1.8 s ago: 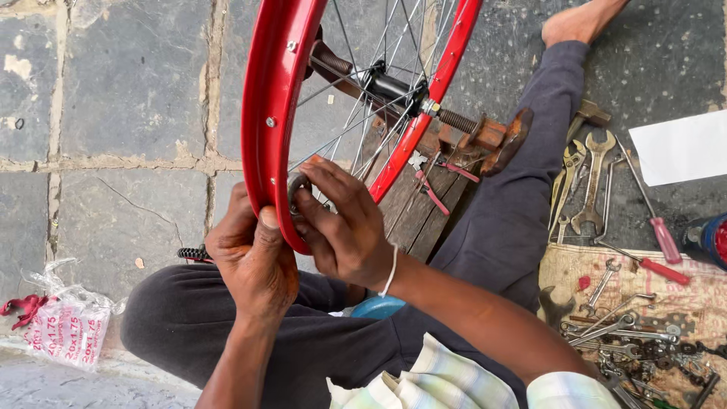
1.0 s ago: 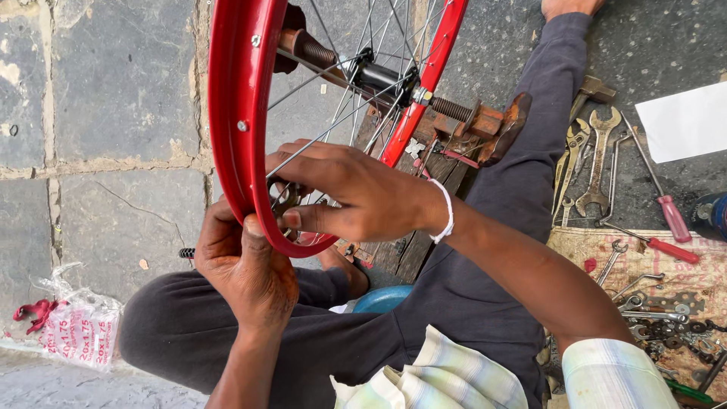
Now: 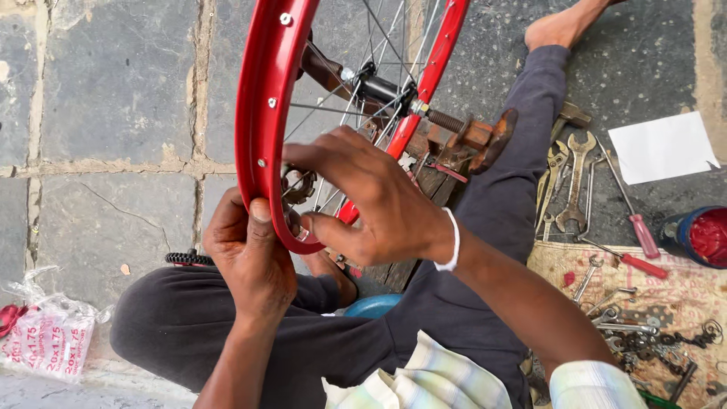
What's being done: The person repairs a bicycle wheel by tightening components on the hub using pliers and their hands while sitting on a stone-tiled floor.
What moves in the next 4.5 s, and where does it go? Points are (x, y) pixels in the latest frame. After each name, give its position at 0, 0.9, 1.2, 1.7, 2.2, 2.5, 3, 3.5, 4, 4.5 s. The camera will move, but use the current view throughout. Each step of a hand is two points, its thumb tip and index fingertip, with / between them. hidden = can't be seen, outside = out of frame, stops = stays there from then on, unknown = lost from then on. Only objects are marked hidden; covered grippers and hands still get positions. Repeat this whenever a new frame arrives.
red bicycle wheel: (373, 86) (361, 68) (356, 84) (355, 78) (364, 88) (366, 84) (359, 76) (360, 88) (368, 97) (368, 93)
round metal spoke wrench: (296, 185) (311, 123) (295, 132) (298, 127) (306, 138) (304, 135) (291, 142) (297, 151) stops
left hand: (255, 205)/(268, 195) (270, 134)/(281, 129) (264, 130)/(274, 126) (260, 134)/(265, 129) (267, 140)/(283, 142) (268, 141)/(287, 142) (257, 147)/(270, 147) (262, 155)/(274, 143) (265, 154)/(277, 148) (265, 157)/(284, 145)
right hand: (317, 220)/(286, 161) (295, 164)/(300, 107) (294, 132)/(300, 115) (289, 160)/(279, 118) (317, 164)/(311, 109) (301, 168)/(304, 143) (299, 141)/(304, 128) (298, 163)/(299, 140) (297, 176)/(293, 119) (295, 174)/(302, 153)

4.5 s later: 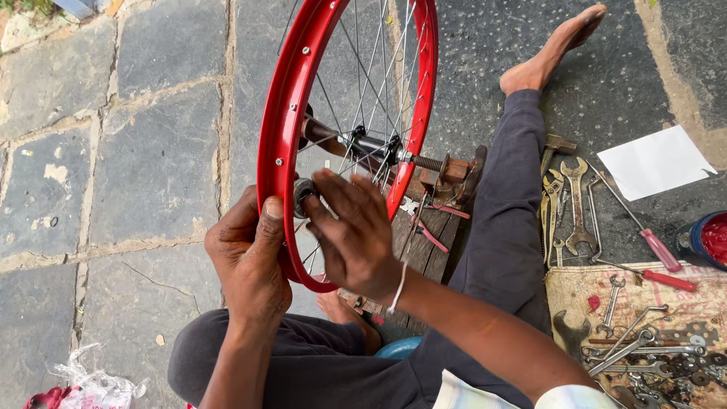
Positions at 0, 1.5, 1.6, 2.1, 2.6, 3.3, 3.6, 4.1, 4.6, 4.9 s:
round metal spoke wrench: (303, 197) (291, 187) (293, 191) (296, 180) (301, 188) (295, 187) (298, 193) (293, 193) (297, 195) (303, 212)
left hand: (275, 202)/(292, 192) (264, 201)/(267, 183) (271, 207)/(273, 182) (270, 195)/(274, 173) (276, 198)/(274, 182) (272, 194)/(272, 182) (270, 196)/(276, 182) (269, 194)/(270, 182) (268, 196)/(266, 191) (276, 203)/(267, 189)
right hand: (303, 216)/(306, 196) (295, 215)/(298, 186) (294, 209)/(304, 181) (293, 207)/(306, 188) (291, 198)/(309, 174) (286, 197)/(303, 172) (293, 195)/(305, 181) (288, 198)/(298, 174) (299, 204)/(292, 164) (318, 219)/(309, 198)

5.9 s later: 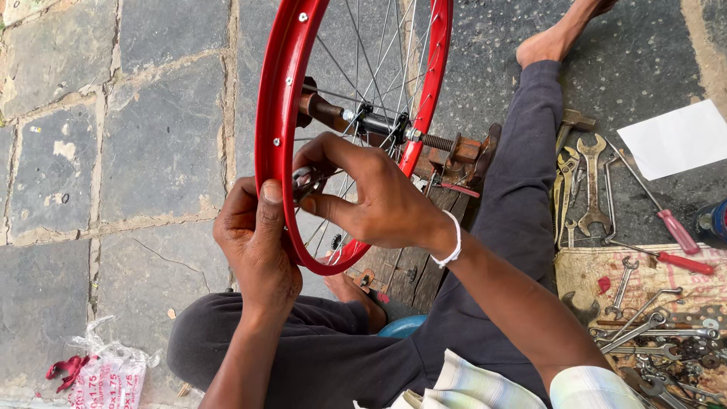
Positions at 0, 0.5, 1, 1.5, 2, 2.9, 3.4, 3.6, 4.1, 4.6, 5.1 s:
round metal spoke wrench: (304, 183) (305, 184) (302, 185) (301, 191) (304, 186) (297, 172) (299, 187) (304, 177) (295, 182) (291, 178) (293, 170)
left hand: (266, 193)/(283, 193) (269, 197)/(286, 178) (272, 184)/(286, 176) (265, 190)/(269, 172) (268, 191)/(270, 174) (261, 182)/(267, 173) (267, 192)/(274, 178) (271, 195)/(284, 175) (258, 193)/(273, 182) stops
right hand: (301, 218)/(286, 175) (307, 199)/(316, 179) (304, 194)/(315, 176) (312, 190)/(320, 170) (308, 201)/(305, 183) (292, 189)/(297, 159) (298, 187)/(302, 174) (310, 210)/(301, 180) (302, 210)/(306, 185) (293, 185)/(303, 176) (282, 202)/(279, 170)

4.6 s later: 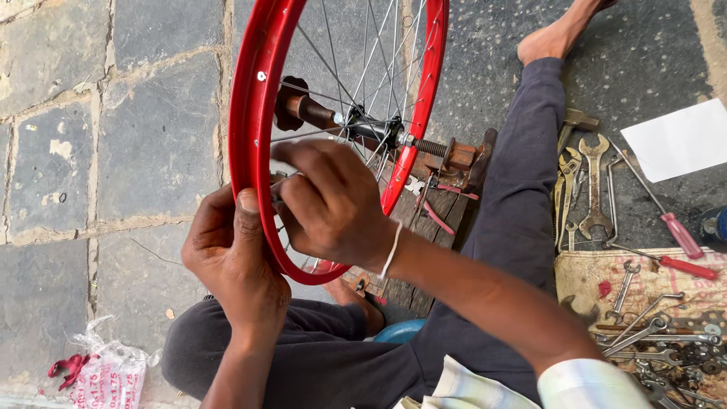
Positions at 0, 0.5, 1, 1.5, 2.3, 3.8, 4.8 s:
round metal spoke wrench: (281, 185) (282, 178) (282, 189) (284, 191) (288, 193) (308, 193) (310, 190)
left hand: (249, 199)/(262, 189) (249, 201)/(259, 193) (249, 201)/(269, 192) (250, 206)/(266, 185) (258, 203)/(271, 189) (268, 196)/(281, 187) (270, 205)/(292, 197)
right hand: (283, 192)/(292, 184) (271, 212)/(267, 178) (287, 208)/(277, 165) (284, 222)/(281, 184) (284, 222)/(290, 195) (303, 195)/(305, 179) (317, 210)/(315, 183)

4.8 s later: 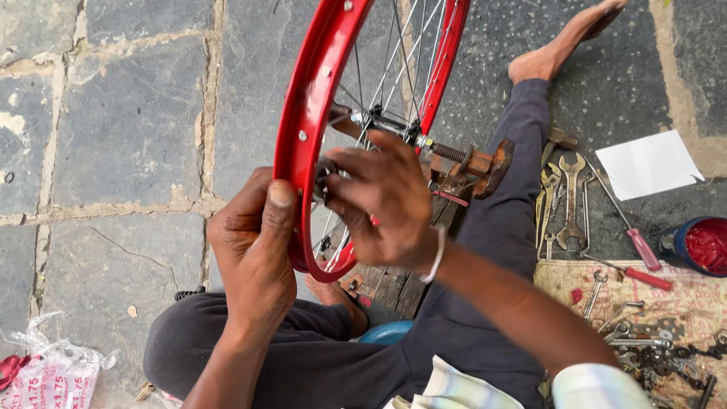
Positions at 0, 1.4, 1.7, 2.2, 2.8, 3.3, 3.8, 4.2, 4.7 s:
round metal spoke wrench: (324, 181) (317, 181) (313, 180) (312, 184) (316, 188) (316, 177) (323, 175) (316, 180) (312, 192)
left hand: (285, 191)/(302, 187) (283, 188)/(297, 177) (280, 184)/(278, 170) (276, 190)/(292, 183) (281, 185)/(301, 192) (281, 184)/(278, 177) (285, 185)/(291, 178) (278, 190)/(284, 189) (282, 192)/(290, 186)
right hand: (327, 202)/(333, 173) (327, 208)/(334, 170) (312, 197)/(306, 168) (316, 213)/(315, 163) (318, 207)/(319, 184) (318, 181)/(327, 169) (321, 214)/(311, 153) (302, 218)/(290, 171) (307, 185)/(317, 170)

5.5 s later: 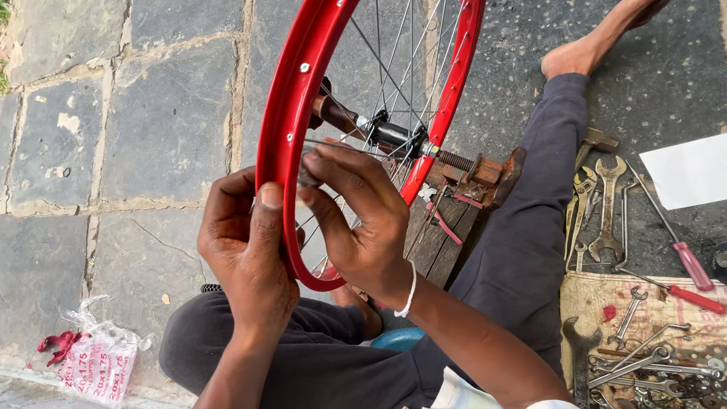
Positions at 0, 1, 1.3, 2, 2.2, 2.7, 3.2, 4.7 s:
round metal spoke wrench: (308, 169) (310, 177) (305, 186) (341, 185) (343, 179) (324, 184) (325, 194) (317, 199)
left hand: (263, 190)/(265, 181) (280, 200)/(287, 172) (276, 191)/(278, 163) (292, 189)/(301, 190) (292, 191)/(300, 189) (284, 191)/(297, 194) (287, 196)/(310, 187) (275, 197)/(288, 198)
right hand: (304, 189)/(309, 154) (306, 206)/(310, 188) (311, 198)/(303, 162) (358, 176)/(341, 143) (360, 178)/(353, 157) (312, 220)/(299, 167) (325, 220)/(328, 194) (325, 227)/(313, 174)

